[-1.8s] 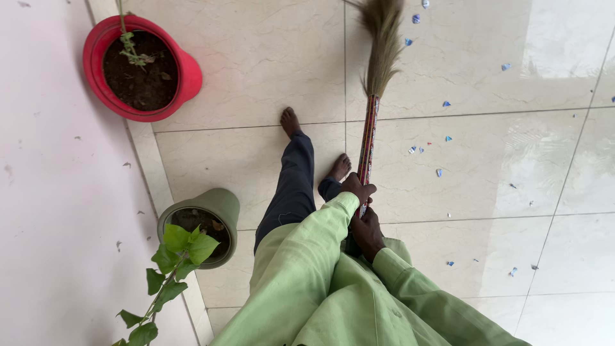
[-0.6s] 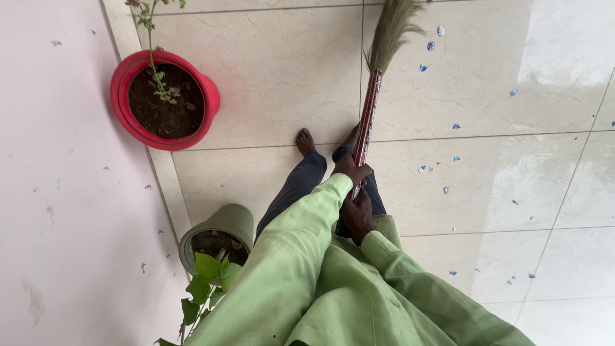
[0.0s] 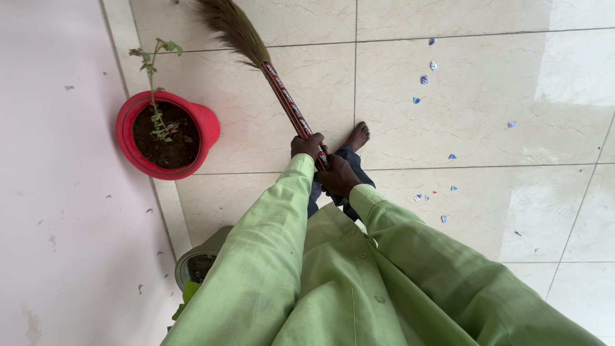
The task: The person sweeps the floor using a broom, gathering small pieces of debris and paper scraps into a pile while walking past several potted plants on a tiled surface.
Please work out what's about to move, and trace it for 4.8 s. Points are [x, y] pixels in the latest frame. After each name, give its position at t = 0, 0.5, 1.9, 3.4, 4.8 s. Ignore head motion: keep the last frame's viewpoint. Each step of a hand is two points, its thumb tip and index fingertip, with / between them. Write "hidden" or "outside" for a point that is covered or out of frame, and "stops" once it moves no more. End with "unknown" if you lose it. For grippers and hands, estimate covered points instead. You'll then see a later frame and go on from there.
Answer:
grass broom with red handle: [275, 82] [414, 64] outside outside outside
left hand: [322, 135]/[320, 143] [396, 149]/[381, 147] [334, 38]/[324, 41] outside/[295, 7] outside
right hand: [313, 174]/[321, 169] [366, 166]/[366, 166] [306, 78]/[314, 78] [287, 16]/[299, 17] outside

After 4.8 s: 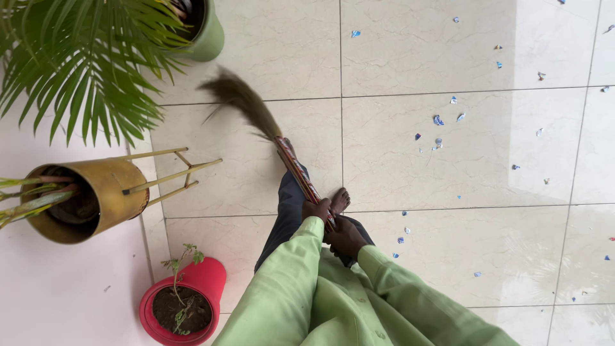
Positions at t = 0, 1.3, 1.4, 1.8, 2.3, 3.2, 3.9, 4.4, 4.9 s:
grass broom with red handle: [285, 152] [317, 80] [329, 75] [267, 28] [324, 24] outside outside outside outside
left hand: [330, 198]/[331, 204] [323, 153]/[312, 154] [324, 152]/[315, 150] [298, 106]/[290, 110] [338, 103]/[326, 104] [332, 20]/[325, 35] outside outside outside
right hand: [321, 236]/[326, 230] [287, 166]/[287, 169] [286, 163]/[287, 164] [273, 133]/[281, 129] [313, 109]/[312, 112] [318, 28]/[329, 38] outside outside outside

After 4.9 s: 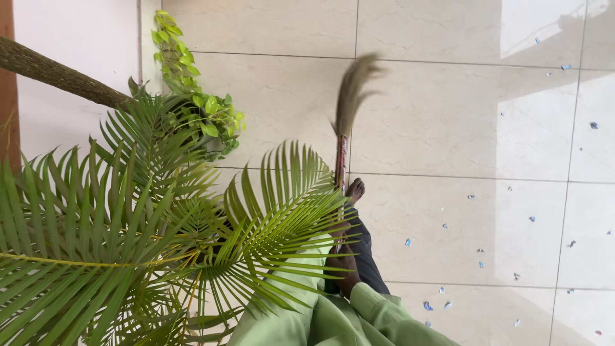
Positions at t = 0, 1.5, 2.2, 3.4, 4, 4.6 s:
grass broom with red handle: [342, 154] [293, 96] [360, 46] outside outside outside
left hand: [349, 214]/[345, 220] [347, 138]/[344, 144] [375, 114]/[365, 118] [364, 47]/[354, 55] [357, 1]/[350, 14] outside
right hand: [321, 248]/[324, 242] [354, 169]/[358, 165] [358, 136]/[357, 140] [345, 65]/[344, 69] outside/[357, 9] outside

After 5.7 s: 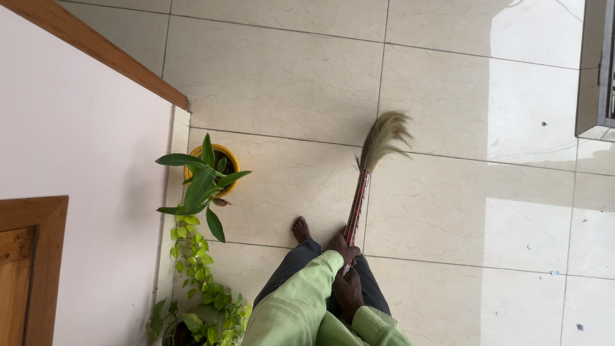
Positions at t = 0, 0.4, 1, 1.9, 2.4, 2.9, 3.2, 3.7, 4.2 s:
grass broom with red handle: [363, 183] [280, 146] [376, 147] [315, 99] [352, 58] [258, 33] [323, 48] [317, 2] outside
left hand: [358, 249]/[349, 243] [320, 201]/[315, 206] [376, 209]/[363, 208] [349, 150]/[341, 151] [361, 124]/[350, 127] [306, 83]/[298, 85] [337, 109]/[322, 111] [329, 68]/[319, 74] [335, 38]/[331, 49]
right hand: [331, 270]/[329, 267] [312, 237]/[316, 231] [353, 228]/[351, 236] [344, 178]/[347, 179] [342, 145]/[343, 150] [302, 95]/[311, 97] [318, 112]/[316, 118] [306, 81]/[307, 86] [329, 35]/[333, 41]

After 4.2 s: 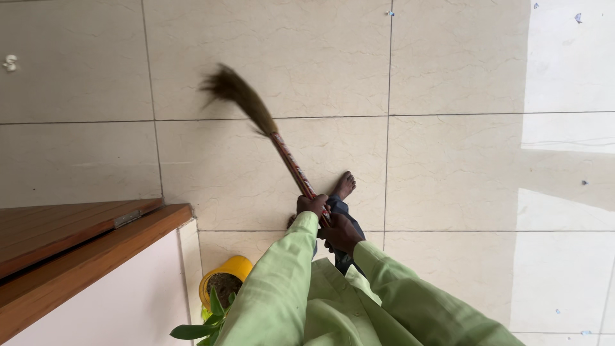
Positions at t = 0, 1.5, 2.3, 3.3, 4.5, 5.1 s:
grass broom with red handle: [281, 146] [356, 76] outside outside outside outside
left hand: [326, 195]/[323, 204] [361, 146]/[351, 148] [288, 46]/[287, 58] outside outside outside
right hand: [316, 231]/[321, 226] [332, 168]/[334, 175] [276, 71]/[284, 73] outside outside outside

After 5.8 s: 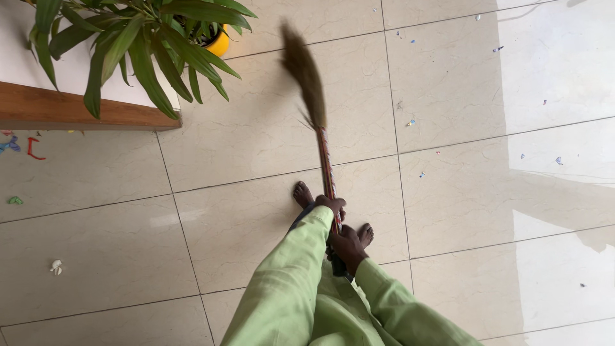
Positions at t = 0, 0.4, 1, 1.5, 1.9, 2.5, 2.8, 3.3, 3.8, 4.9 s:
grass broom with red handle: [322, 142] [372, 167] [339, 170] [423, 203] [335, 176] [358, 161] [323, 116] [286, 100] [408, 70] [428, 53]
left hand: [346, 201]/[342, 207] [366, 234]/[360, 240] [359, 224]/[355, 233] [409, 266]/[401, 259] [367, 225]/[365, 231] [380, 219]/[376, 224] [356, 180]/[352, 185] [330, 145]/[330, 154] [405, 141]/[397, 146] [404, 127]/[394, 133]
right hand: [326, 234]/[329, 236] [338, 260]/[336, 256] [348, 263]/[350, 262] [389, 295]/[384, 289] [363, 277]/[373, 275] [360, 254]/[362, 260] [335, 226]/[339, 222] [326, 178]/[332, 176] [382, 146]/[374, 153] [384, 116]/[376, 122]

